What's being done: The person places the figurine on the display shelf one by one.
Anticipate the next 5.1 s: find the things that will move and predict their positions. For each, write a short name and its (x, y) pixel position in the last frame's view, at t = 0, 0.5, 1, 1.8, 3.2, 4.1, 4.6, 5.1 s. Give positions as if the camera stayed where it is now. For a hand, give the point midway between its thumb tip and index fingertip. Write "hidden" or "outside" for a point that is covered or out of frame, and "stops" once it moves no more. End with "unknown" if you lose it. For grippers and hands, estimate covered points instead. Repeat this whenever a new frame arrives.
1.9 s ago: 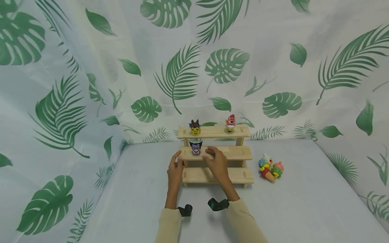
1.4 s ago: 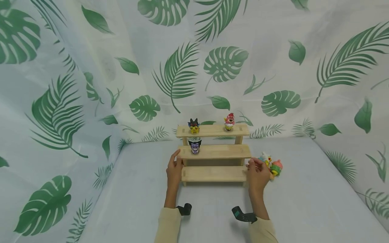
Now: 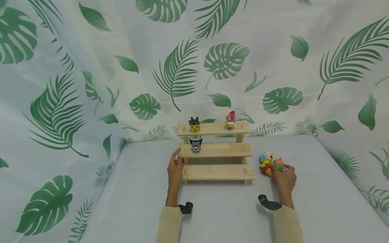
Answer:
pink and green figurine: (279, 165) (279, 164) (288, 161) (271, 152) (233, 145) stops
right hand: (286, 165) (287, 165) (297, 159) (276, 148) (240, 144) stops

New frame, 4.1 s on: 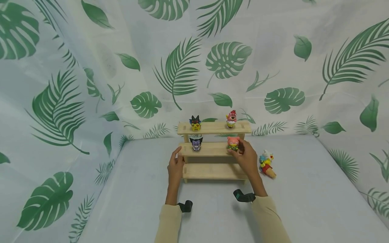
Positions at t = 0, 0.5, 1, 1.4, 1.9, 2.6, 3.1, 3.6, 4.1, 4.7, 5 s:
right hand: (239, 144) (238, 144) (238, 144) (238, 143) (238, 144) (238, 144) (238, 144) (238, 144) (240, 145) (257, 152) (273, 160)

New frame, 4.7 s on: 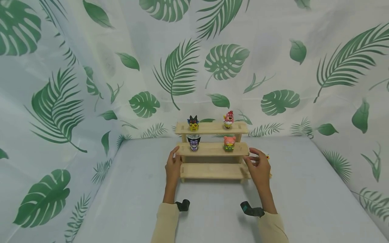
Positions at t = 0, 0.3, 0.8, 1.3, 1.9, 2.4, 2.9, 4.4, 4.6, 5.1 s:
green alien figurine in red: (263, 169) (263, 169) (263, 169) (263, 169) (264, 169) (265, 169) (260, 166) (225, 166) (219, 166) (208, 164)
right hand: (253, 152) (269, 160) (280, 171) (273, 168) (270, 171) (272, 170) (268, 166) (230, 167) (224, 166) (211, 164)

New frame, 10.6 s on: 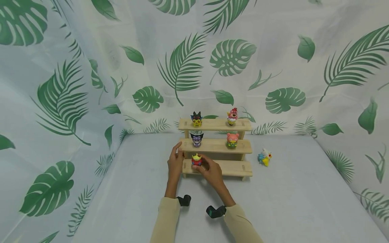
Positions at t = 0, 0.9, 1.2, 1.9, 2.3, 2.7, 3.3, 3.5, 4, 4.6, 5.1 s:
right hand: (202, 160) (206, 161) (227, 160) (282, 157) (276, 152) (272, 153) (271, 155) (270, 156) (272, 160) (271, 159) (267, 157)

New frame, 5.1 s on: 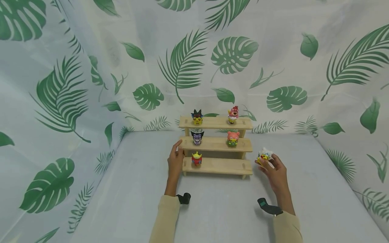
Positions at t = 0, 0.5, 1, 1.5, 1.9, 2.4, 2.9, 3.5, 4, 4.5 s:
white, blue and yellow figurine: (264, 157) (253, 157) (235, 160) stops
right hand: (268, 156) (258, 158) (241, 161) (239, 162) stops

